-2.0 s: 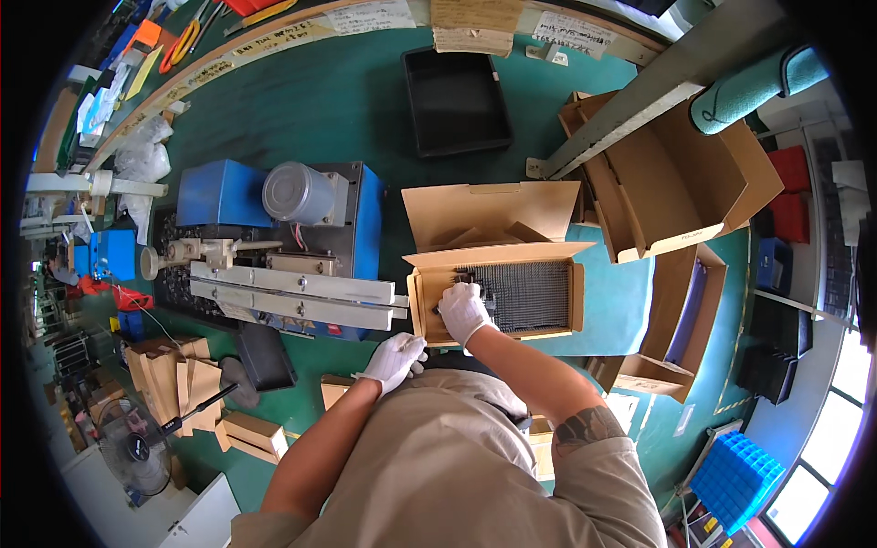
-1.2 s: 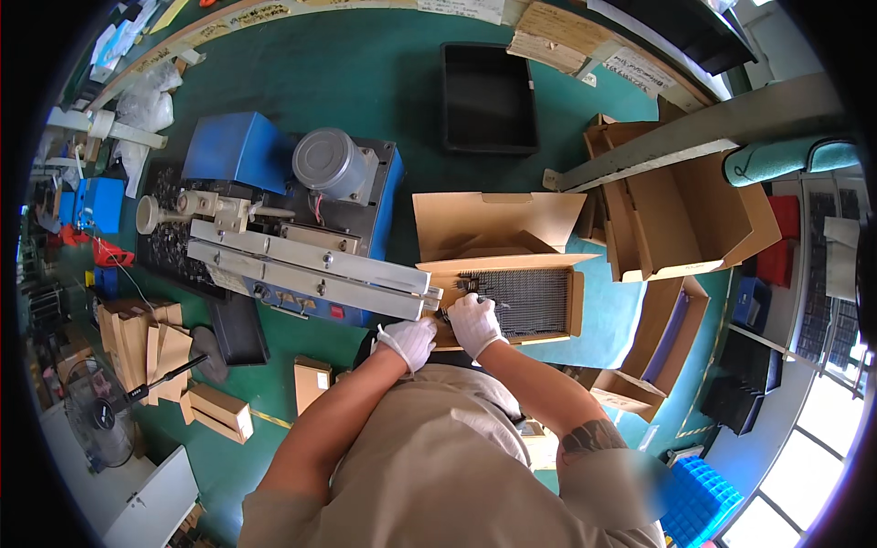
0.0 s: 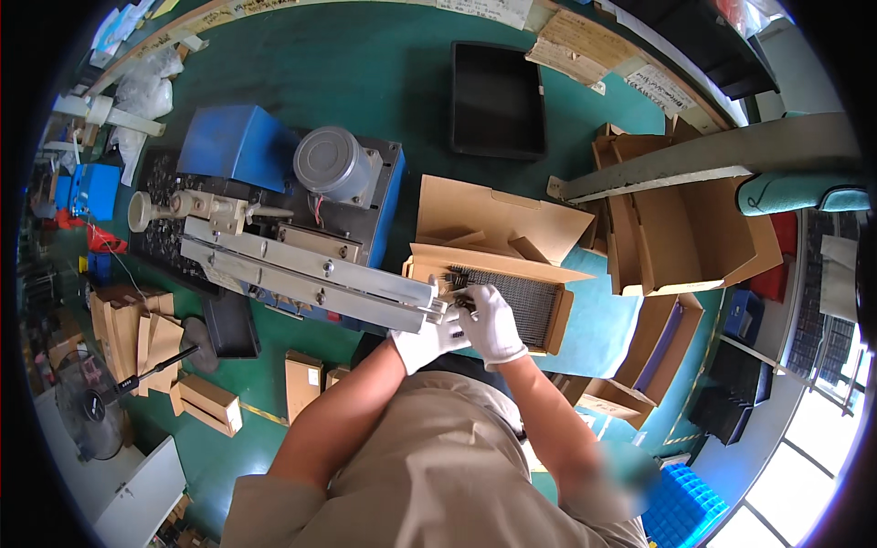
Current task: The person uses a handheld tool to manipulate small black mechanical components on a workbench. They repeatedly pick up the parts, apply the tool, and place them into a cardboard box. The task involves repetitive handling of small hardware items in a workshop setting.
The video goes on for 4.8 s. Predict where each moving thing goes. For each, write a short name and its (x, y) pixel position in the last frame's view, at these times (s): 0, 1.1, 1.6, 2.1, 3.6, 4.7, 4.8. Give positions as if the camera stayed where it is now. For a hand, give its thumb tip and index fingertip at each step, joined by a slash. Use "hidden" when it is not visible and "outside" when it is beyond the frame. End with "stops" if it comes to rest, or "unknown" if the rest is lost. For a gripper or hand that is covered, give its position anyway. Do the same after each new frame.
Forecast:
bunch of small black components: (459, 303) (454, 332) (441, 341) (437, 340) (443, 347) (435, 336) (438, 334)
left hand: (435, 286)/(460, 295) (449, 292)/(464, 319) (444, 311)/(464, 327) (456, 333)/(472, 322) (456, 327)/(469, 344) (452, 347)/(467, 334) (451, 351)/(468, 325)
right hand: (461, 313)/(465, 293) (491, 318)/(489, 309) (467, 315)/(459, 304) (447, 362)/(449, 329) (478, 316)/(479, 292) (462, 313)/(457, 299) (456, 310)/(452, 298)

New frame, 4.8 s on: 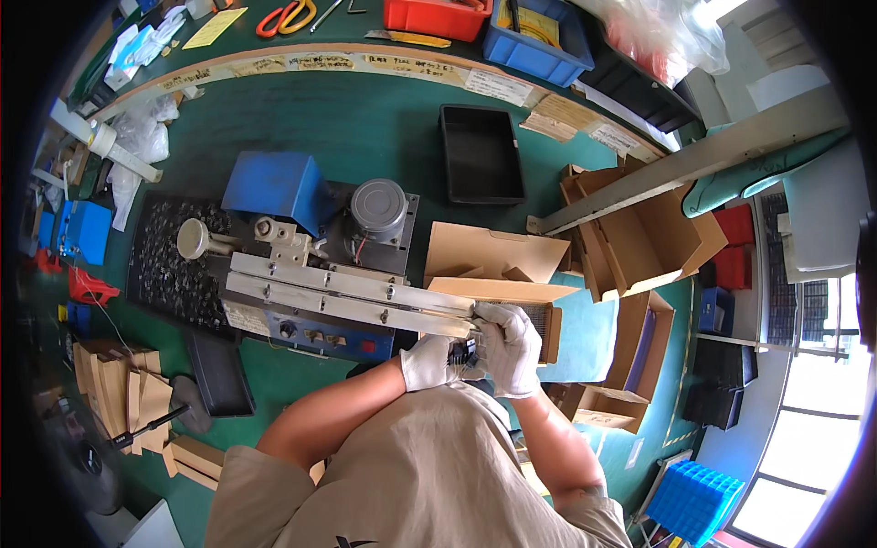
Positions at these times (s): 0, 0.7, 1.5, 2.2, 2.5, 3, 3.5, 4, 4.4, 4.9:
left hand: (475, 364)/(486, 341) (472, 332)/(489, 340) (474, 371)/(487, 344) (472, 333)/(485, 344) (474, 332)/(487, 347) (470, 330)/(486, 332) (474, 336)/(483, 347) (471, 319)/(485, 337) (469, 323)/(483, 329) (472, 335)/(487, 337)
right hand: (484, 321)/(483, 310) (481, 351)/(483, 339) (480, 328)/(485, 313) (484, 350)/(487, 344) (497, 329)/(500, 320) (487, 335)/(497, 315) (482, 357)/(486, 339) (502, 330)/(497, 307) (486, 329)/(481, 306) (476, 351)/(480, 340)

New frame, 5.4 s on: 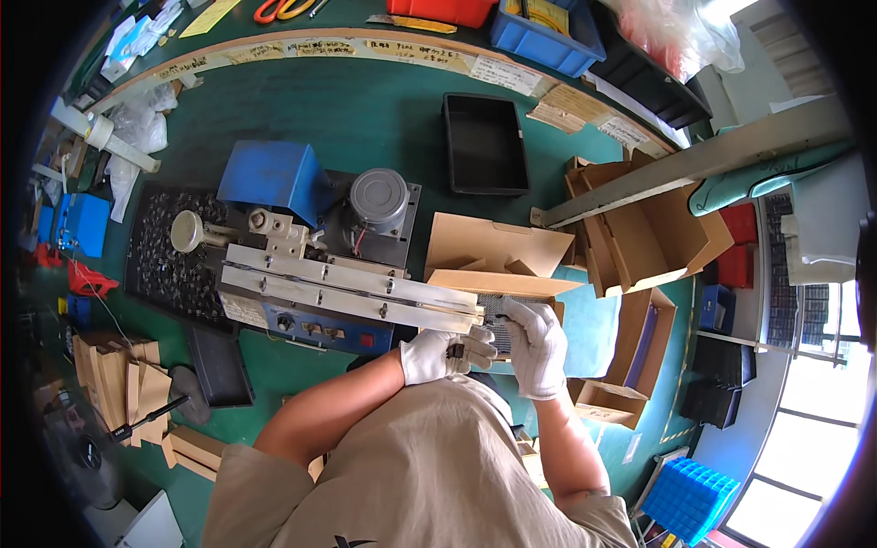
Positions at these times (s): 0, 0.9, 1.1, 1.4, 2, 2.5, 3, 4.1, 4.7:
left hand: (472, 317)/(489, 338) (468, 324)/(487, 329) (471, 327)/(490, 332) (469, 345)/(483, 331) (468, 313)/(487, 333) (456, 362)/(458, 376) unknown
right hand: (508, 324)/(505, 306) (492, 345)/(494, 334) (504, 323)/(505, 313) (482, 322)/(487, 310) (497, 337)/(500, 331) (485, 314)/(489, 301) (542, 325)/(543, 326) (481, 338)/(478, 324) (466, 340)/(468, 314)

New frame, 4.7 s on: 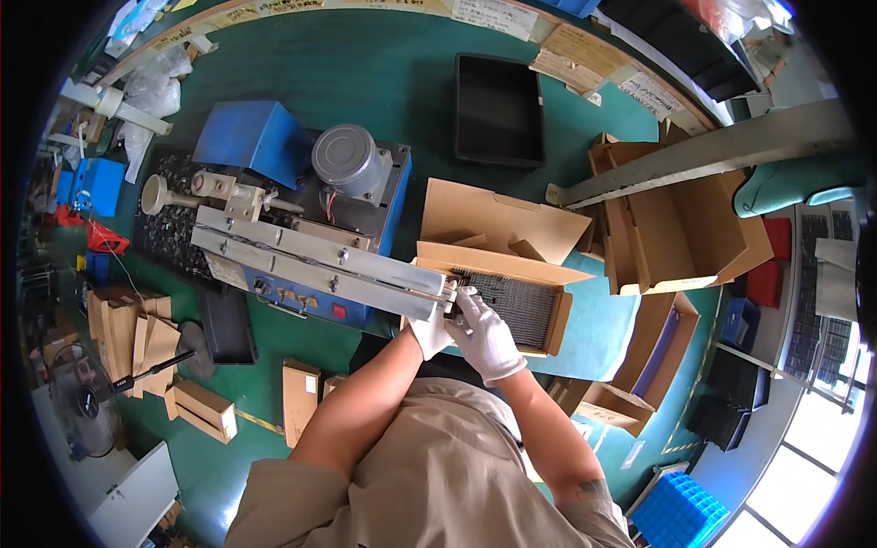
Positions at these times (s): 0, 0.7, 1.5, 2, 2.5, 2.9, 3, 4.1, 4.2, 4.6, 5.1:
bunch of small black components: (454, 310) (410, 329) (403, 346) (400, 348) (398, 349) (402, 352) (403, 352) (461, 307) (459, 303) (464, 306) (454, 339)
left hand: (449, 282)/(466, 290) (411, 297)/(421, 304) (403, 324)/(418, 333) (400, 324)/(415, 334) (400, 328)/(414, 336) (407, 332)/(419, 340) (407, 333)/(419, 341) (455, 279)/(475, 286) (457, 279)/(476, 286) (454, 280)/(470, 286) (456, 311)/(470, 315)
right hand: (453, 323)/(459, 294) (482, 342)/(491, 333) (443, 317)/(430, 301) (435, 321)/(427, 306) (433, 321)/(425, 308) (432, 321)/(417, 311) (433, 323)/(417, 311) (460, 322)/(461, 293) (464, 317)/(464, 298) (493, 306)/(491, 294) (472, 326)/(473, 307)

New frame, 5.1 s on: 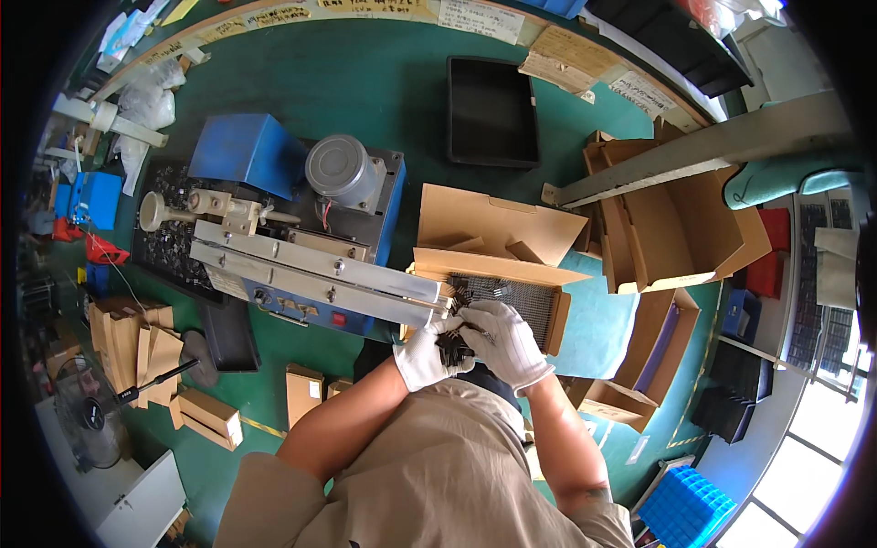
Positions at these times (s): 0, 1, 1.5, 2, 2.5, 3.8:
bunch of small black components: (454, 344) (434, 340) (435, 341) (436, 347) (436, 355) (433, 348)
left hand: (455, 316)/(469, 319) (432, 306)/(455, 319) (440, 307)/(459, 321) (449, 316)/(463, 327) (455, 333)/(463, 337) (448, 336)/(460, 335)
right hand: (471, 330)/(471, 311) (459, 310)/(457, 298) (450, 347)/(455, 324) (470, 346)/(471, 329) (484, 335)/(487, 330) (452, 314)/(446, 275)

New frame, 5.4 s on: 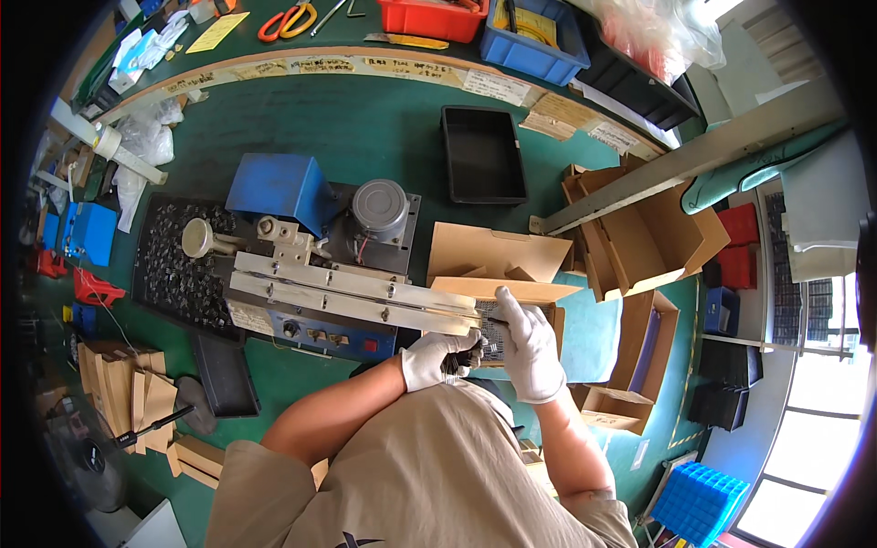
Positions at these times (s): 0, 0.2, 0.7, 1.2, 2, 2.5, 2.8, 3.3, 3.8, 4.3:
left hand: (474, 332)/(479, 337) (473, 332)/(479, 338) (472, 332)/(478, 334) (470, 329)/(478, 340) (467, 328)/(476, 340) (487, 356)/(491, 357) (472, 330)/(484, 342) (469, 327)/(478, 348) (465, 325)/(473, 336) (464, 313)/(480, 329)
right hand: (511, 330)/(504, 293) (501, 330)/(489, 287) (481, 352)/(492, 327) (506, 334)/(509, 315) (489, 320)/(479, 297) (485, 340)/(478, 338) (488, 338)/(481, 338) (501, 332)/(499, 322) (482, 322)/(483, 309) (476, 357)/(482, 349)

